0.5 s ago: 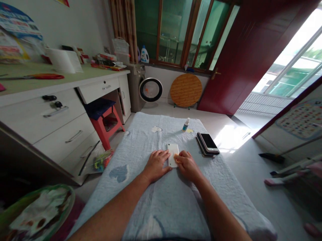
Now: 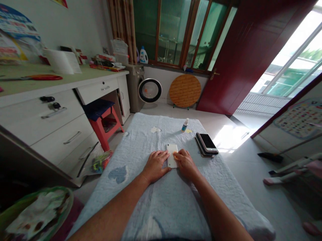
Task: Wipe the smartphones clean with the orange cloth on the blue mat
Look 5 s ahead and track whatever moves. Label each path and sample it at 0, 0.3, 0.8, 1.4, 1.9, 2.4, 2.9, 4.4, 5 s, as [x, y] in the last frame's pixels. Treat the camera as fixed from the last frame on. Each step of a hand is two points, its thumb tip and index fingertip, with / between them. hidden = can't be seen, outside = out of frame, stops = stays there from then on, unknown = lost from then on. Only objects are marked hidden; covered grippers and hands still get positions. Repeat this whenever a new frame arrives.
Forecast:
small white smartphone: [172, 156] [173, 156] [173, 156] [173, 156] [173, 154] [172, 155] [173, 155] [172, 154] [176, 151]
orange cloth: [175, 155] [176, 146] [180, 164] [175, 168] [170, 168] [175, 169] [170, 171] [198, 163] [198, 163]
left hand: [171, 169]/[171, 155] [171, 170]/[171, 155] [170, 169]/[171, 155] [168, 163]/[171, 155] [168, 163]/[171, 156] [168, 163]/[171, 156] [166, 161]/[171, 156] stops
right hand: [177, 158]/[173, 158] [178, 148]/[173, 148] [182, 165]/[176, 165] [178, 171]/[175, 174] [171, 171]/[169, 173] [176, 170]/[174, 171] [169, 171]/[169, 172] [169, 164]/[173, 158] [178, 158]/[176, 154]

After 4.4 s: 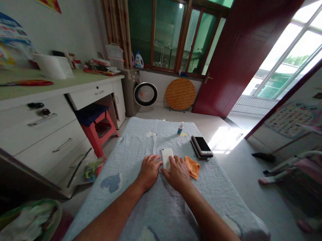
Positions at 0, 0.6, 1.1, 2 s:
right hand: [164, 169]/[169, 163] [174, 163]/[172, 159] [180, 161]/[176, 153] [167, 164]/[173, 152]

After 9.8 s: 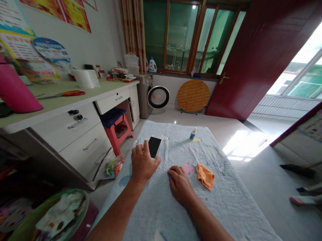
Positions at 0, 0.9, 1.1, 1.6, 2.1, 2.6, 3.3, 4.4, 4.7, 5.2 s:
small white smartphone: [153, 147] [178, 160] stops
orange cloth: [205, 177] [205, 177] [205, 177] [203, 176] [200, 168] [197, 175] [193, 170] [194, 169] stops
left hand: [156, 154]/[148, 141] [181, 167]/[174, 156] [182, 171]/[175, 156] [181, 174]/[177, 159] stops
right hand: [172, 179]/[165, 176] [188, 168]/[183, 167] [186, 170]/[181, 169] [200, 169]/[200, 166] [200, 170]/[200, 171] [199, 170]/[199, 168] [193, 170]/[191, 166] [195, 169]/[195, 172] [199, 167]/[199, 161] [197, 169]/[195, 162]

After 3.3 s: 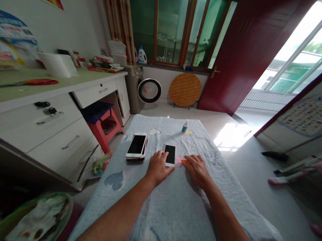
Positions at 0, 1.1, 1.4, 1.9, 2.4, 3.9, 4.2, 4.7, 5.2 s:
orange cloth: [185, 163] [186, 162] [187, 161] [187, 160] [183, 167] [173, 163] [172, 162] [175, 144] [175, 150]
right hand: [185, 162]/[183, 159] [187, 161]/[187, 164] [191, 159]/[191, 153] [189, 161]/[187, 154] [183, 168]/[181, 169] [176, 165]/[171, 168] [175, 164]/[171, 165] [177, 145]/[174, 144] [177, 151]/[174, 152]

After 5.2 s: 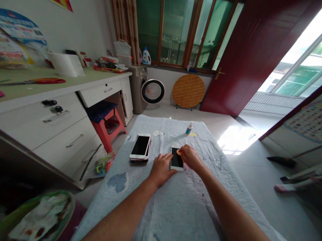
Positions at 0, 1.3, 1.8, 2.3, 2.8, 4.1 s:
orange cloth: [179, 152] [173, 146] [179, 146] [179, 146] [171, 147] [181, 149]
right hand: [182, 154]/[178, 154] [175, 146]/[172, 146] [182, 146]/[178, 147] [181, 146]/[178, 147] [173, 146]/[170, 148] [182, 148]/[180, 148]

